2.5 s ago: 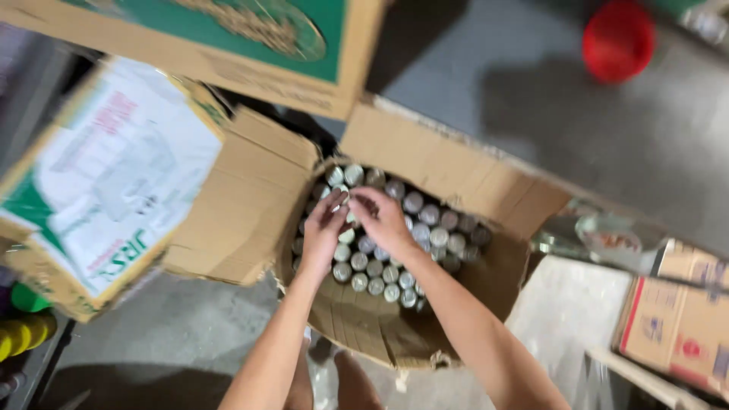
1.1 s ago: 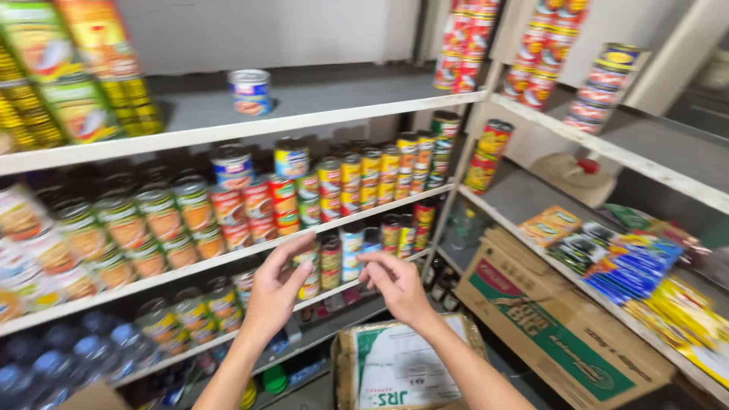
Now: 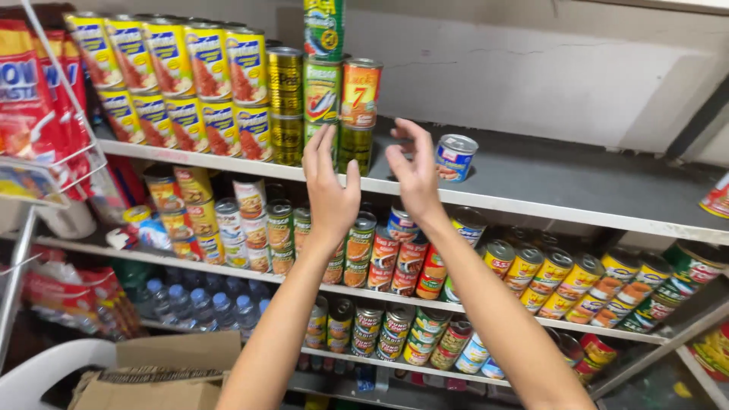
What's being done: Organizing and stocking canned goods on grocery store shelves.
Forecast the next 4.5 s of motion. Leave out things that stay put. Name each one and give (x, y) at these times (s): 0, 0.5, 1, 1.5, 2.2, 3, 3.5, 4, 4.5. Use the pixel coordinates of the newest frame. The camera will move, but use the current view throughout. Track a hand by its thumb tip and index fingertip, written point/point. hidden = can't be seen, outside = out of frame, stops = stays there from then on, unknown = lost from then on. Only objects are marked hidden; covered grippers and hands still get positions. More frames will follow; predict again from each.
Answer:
red-orange Lucky 7 can: (361, 92) (361, 94) (382, 89) (400, 93) (461, 278) outside outside outside outside
gold Uni-Pak can: (355, 148) (355, 148) (355, 148) (382, 160) (399, 257) outside outside outside outside
left hand: (354, 163)/(330, 128) (361, 168)/(332, 134) (364, 170)/(339, 133) (396, 176)/(361, 123) (395, 249)/(400, 213) outside outside outside outside
right hand: (387, 150)/(394, 123) (377, 109)/(377, 101) (379, 104)/(371, 109) (408, 110)/(394, 108) (455, 312)/(459, 260) outside outside outside outside

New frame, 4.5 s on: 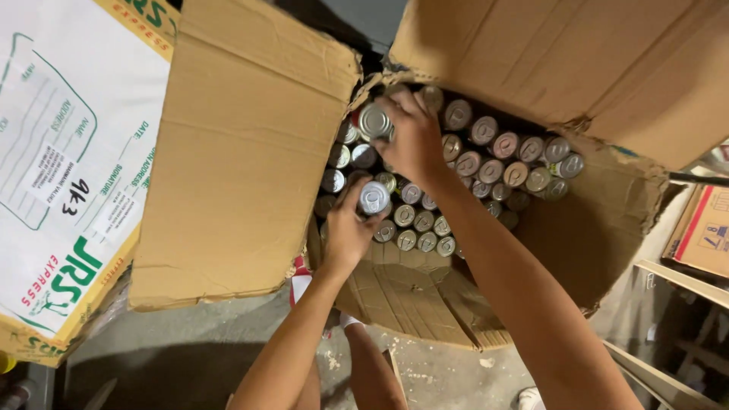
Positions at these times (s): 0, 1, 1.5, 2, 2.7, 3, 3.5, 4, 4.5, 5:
red-orange Lucky 7 can: (374, 122) (369, 107) (369, 107) (369, 107) (369, 107) (369, 107) (369, 107) hidden hidden hidden
gold Uni-Pak can: (372, 199) (362, 184) (390, 147) (389, 138) (387, 136) (390, 140) (390, 140) hidden hidden hidden
left hand: (383, 212)/(367, 177) (374, 198)/(355, 163) (395, 164)/(375, 129) (393, 154)/(370, 127) (394, 170)/(367, 134) (374, 183)/(365, 165) (413, 257)/(427, 203) unknown
right hand: (376, 145)/(377, 102) (398, 134)/(402, 114) (419, 168)/(419, 146) (423, 176)/(422, 149) (431, 189)/(426, 145) (435, 211)/(444, 170) (568, 253)/(524, 210) unknown

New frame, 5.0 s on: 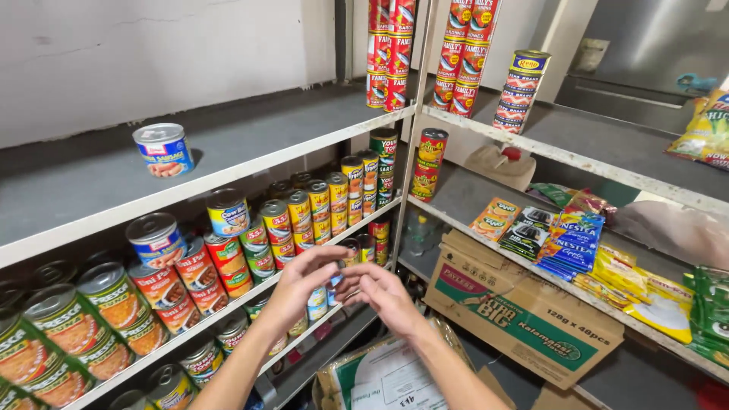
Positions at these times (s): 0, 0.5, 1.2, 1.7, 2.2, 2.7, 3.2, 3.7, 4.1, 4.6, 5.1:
red Family's sardines can: (402, 15) (402, 15) (402, 15) (403, 7) (404, 6) (401, 31) (367, 83) (368, 88) (378, 93) (405, 186) (446, 329)
red Family's sardines can: (399, 55) (399, 55) (399, 55) (399, 55) (399, 55) (399, 55) (399, 55) (400, 52) (416, 66) (443, 185) (489, 343)
left hand: (333, 267)/(343, 253) (384, 148)/(389, 138) (408, 82)/(405, 40) (413, 65)/(393, 24) (405, 73)/(386, 42) (381, 51)/(381, 43) (348, 63)/(370, 67) (353, 65)/(366, 70) (366, 70)/(375, 73) (391, 161)/(413, 172) (445, 305)/(458, 313)
right hand: (362, 279)/(343, 277) (412, 162)/(400, 161) (417, 53)/(418, 47) (402, 9)/outside (395, 26)/(415, 2) (390, 46)/(413, 19) (393, 72)/(395, 61) (391, 57)/(409, 28) (400, 71)/(419, 44) (448, 164)/(445, 159) (510, 320)/(492, 313)

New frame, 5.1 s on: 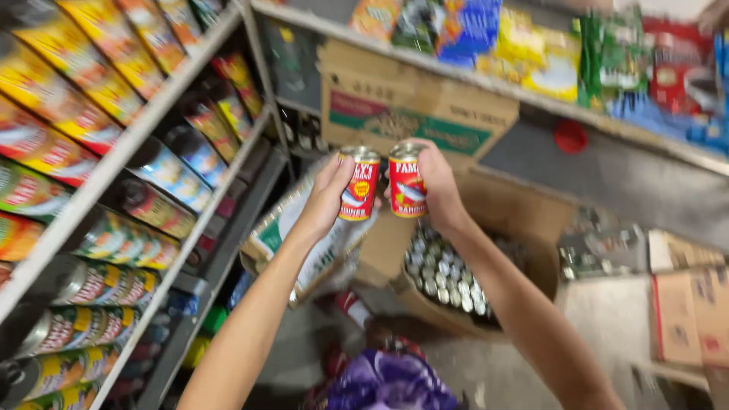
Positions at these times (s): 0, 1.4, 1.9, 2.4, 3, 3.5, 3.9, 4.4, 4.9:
red Family's sardines can: (358, 184) (443, 254) (421, 235) (419, 228) (412, 232) (415, 230) stops
red Family's sardines can: (408, 181) (481, 267) (448, 246) (449, 257) (446, 260) (441, 262) (439, 267) (426, 252) (413, 247)
left hand: (349, 160)/(367, 161) (448, 268)/(438, 248) (423, 243)/(413, 232) (422, 235)/(414, 230) (417, 249)/(410, 239) (414, 231)/(414, 241) (413, 233)/(406, 235) (408, 255)/(407, 257) (406, 253)/(408, 250)
right hand: (429, 151)/(406, 147) (477, 279)/(482, 257) (445, 255)/(451, 238) (444, 265)/(450, 249) (443, 267)/(448, 252) (437, 269)/(443, 252) (436, 273)/(441, 257) (424, 259)/(431, 242) (419, 253)/(420, 239)

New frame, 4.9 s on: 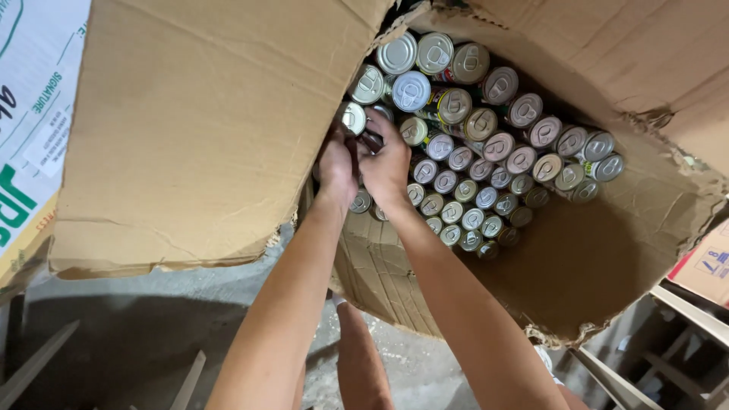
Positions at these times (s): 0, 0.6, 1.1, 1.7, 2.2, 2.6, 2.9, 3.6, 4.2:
left hand: (339, 126)/(347, 117) (330, 148)/(343, 143) (297, 363)/(363, 262) unknown
right hand: (361, 145)/(371, 106) (368, 198)/(376, 169) (551, 405)/(467, 309) unknown

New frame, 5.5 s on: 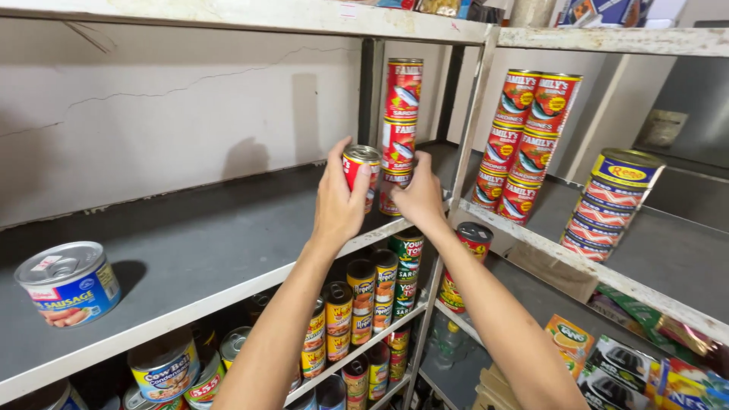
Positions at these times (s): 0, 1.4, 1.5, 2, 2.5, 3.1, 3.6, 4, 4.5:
red Family's sardines can: (361, 177) (341, 187) (338, 188) (374, 285) outside outside outside outside outside
red Family's sardines can: (403, 89) (392, 86) (393, 85) (452, 287) outside outside hidden outside outside
red Family's sardines can: (399, 145) (384, 155) (384, 155) (384, 155) hidden hidden hidden hidden hidden
left hand: (364, 164)/(346, 138) (331, 165)/(329, 153) (326, 168)/(325, 154) (375, 290)/(367, 251) outside outside outside outside outside
right hand: (384, 182)/(414, 154) (379, 117)/(414, 77) (381, 118)/(421, 73) (412, 314)/(434, 273) outside outside outside outside outside

